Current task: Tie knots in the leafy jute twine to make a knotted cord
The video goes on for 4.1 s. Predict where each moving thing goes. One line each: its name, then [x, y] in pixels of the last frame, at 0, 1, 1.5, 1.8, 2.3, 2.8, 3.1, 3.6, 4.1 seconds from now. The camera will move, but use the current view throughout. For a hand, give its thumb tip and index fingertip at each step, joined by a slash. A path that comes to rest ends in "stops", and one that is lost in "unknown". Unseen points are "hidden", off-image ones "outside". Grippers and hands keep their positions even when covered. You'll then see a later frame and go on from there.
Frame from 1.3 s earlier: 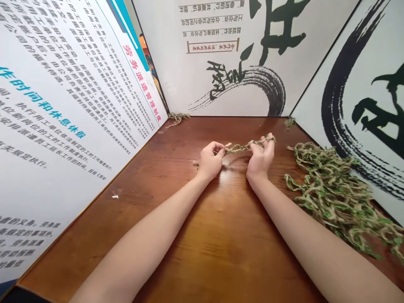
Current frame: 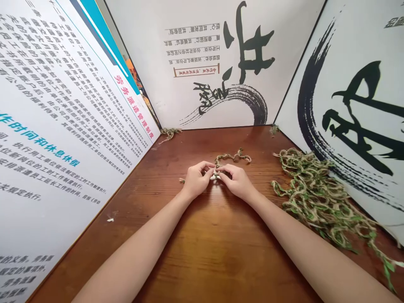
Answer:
leafy jute twine strand: [218, 162] [221, 165] [216, 164] [221, 167] [219, 167] [217, 170] [218, 173] stops
left hand: [213, 169]/[215, 168] [215, 171]/[213, 178] [211, 159]/[211, 167] [223, 169]/[217, 168] [217, 167]/[216, 167] [217, 170]/[217, 169] [220, 175]/[220, 172] [220, 172]/[217, 172] [220, 173]/[214, 173]

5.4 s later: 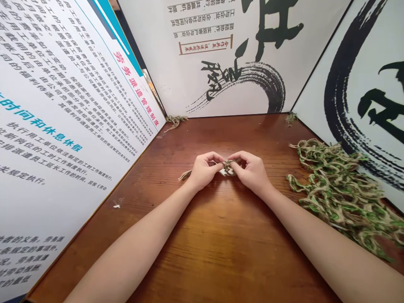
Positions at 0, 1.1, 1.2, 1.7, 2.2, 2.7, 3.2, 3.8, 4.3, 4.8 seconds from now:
leafy jute twine strand: [227, 166] [233, 161] [233, 160] [226, 151] [225, 159] [226, 159] [226, 158] [224, 159] [227, 157] [230, 159]
left hand: [227, 165]/[225, 163] [225, 166]/[223, 164] [224, 165]/[221, 162] [212, 153]/[208, 152] [227, 160]/[223, 159] [223, 158]/[221, 157] [216, 158]/[218, 156] [221, 160]/[225, 164] [224, 158]/[226, 166] [232, 163]/[227, 161]
right hand: [232, 163]/[229, 160] [257, 143]/[250, 140] [258, 145]/[260, 134] [255, 150]/[257, 138] [225, 166]/[224, 144] [232, 159]/[228, 156] [234, 158]/[231, 158] [230, 161]/[227, 159] [230, 158]/[232, 163] [230, 161]/[228, 157]

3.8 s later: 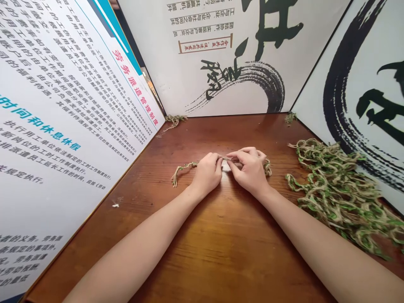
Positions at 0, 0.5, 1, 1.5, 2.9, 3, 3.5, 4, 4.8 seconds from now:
leafy jute twine strand: [223, 158] [226, 157] [229, 158] [227, 155] [227, 164] [227, 164] [227, 167] [226, 167] [228, 165]
left hand: [220, 159]/[224, 163] [223, 157]/[225, 165] [231, 163]/[226, 160] [228, 158]/[226, 159] [231, 166]/[225, 164] stops
right hand: [229, 161]/[226, 159] [230, 157]/[231, 162] [229, 160]/[227, 157] [234, 160]/[228, 153] [224, 166]/[228, 160] [224, 166]/[228, 160] [224, 164]/[226, 164] [223, 166]/[225, 160] [229, 164]/[230, 158]

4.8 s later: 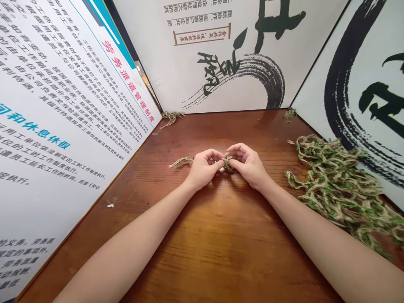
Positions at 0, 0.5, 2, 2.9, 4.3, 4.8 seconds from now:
leafy jute twine strand: [227, 162] [227, 161] [223, 155] [223, 157] [214, 157] [222, 157]
left hand: [227, 162]/[224, 160] [228, 162]/[224, 162] [223, 157]/[218, 156] [220, 161]/[220, 153] [213, 151]/[210, 164] [230, 162]/[225, 161]
right hand: [227, 161]/[229, 155] [232, 155]/[233, 149] [246, 148]/[240, 144] [234, 153]/[228, 154] [228, 158]/[228, 160] [229, 161]/[225, 162]

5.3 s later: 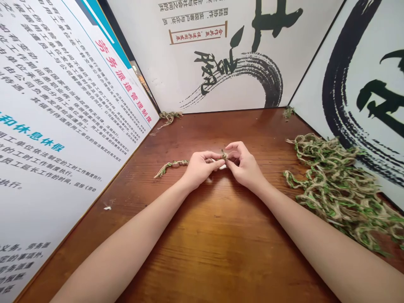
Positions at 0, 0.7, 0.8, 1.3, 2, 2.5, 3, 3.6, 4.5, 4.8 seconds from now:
leafy jute twine strand: [218, 158] [214, 159] [214, 159] [213, 161] [214, 165] [216, 163] [216, 161] [216, 163] [215, 167] [217, 167]
left hand: [228, 163]/[224, 160] [224, 159]/[216, 157] [223, 157]/[213, 156] [222, 159]/[212, 157] [229, 169]/[218, 165] [226, 168]/[221, 162] [227, 164]/[220, 162] [222, 165]/[215, 161] [222, 168]/[215, 163] [224, 167]/[218, 163]
right hand: [226, 162]/[226, 152] [226, 160]/[225, 157] [231, 156]/[227, 154] [220, 166]/[215, 167] [215, 168]/[220, 160] [217, 165]/[221, 158] [221, 167]/[223, 157] [217, 168]/[219, 162] [228, 169]/[223, 154] [224, 162]/[226, 154]

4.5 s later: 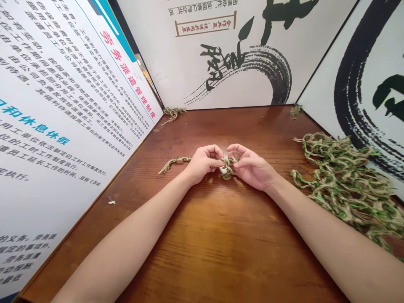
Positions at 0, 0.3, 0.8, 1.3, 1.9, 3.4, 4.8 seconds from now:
leafy jute twine strand: [220, 164] [222, 164] [222, 158] [222, 158] [221, 155] [214, 151] [216, 158]
left hand: [227, 165]/[220, 159] [230, 165]/[223, 160] [231, 160]/[225, 157] [231, 161]/[228, 159] [232, 155]/[224, 154] [211, 151]/[212, 148] [228, 155]/[226, 164]
right hand: [234, 166]/[229, 151] [230, 159]/[231, 151] [252, 131]/[239, 152] [250, 131]/[240, 152] [243, 138]/[231, 148] [235, 150]/[239, 149] [227, 156]/[223, 149]

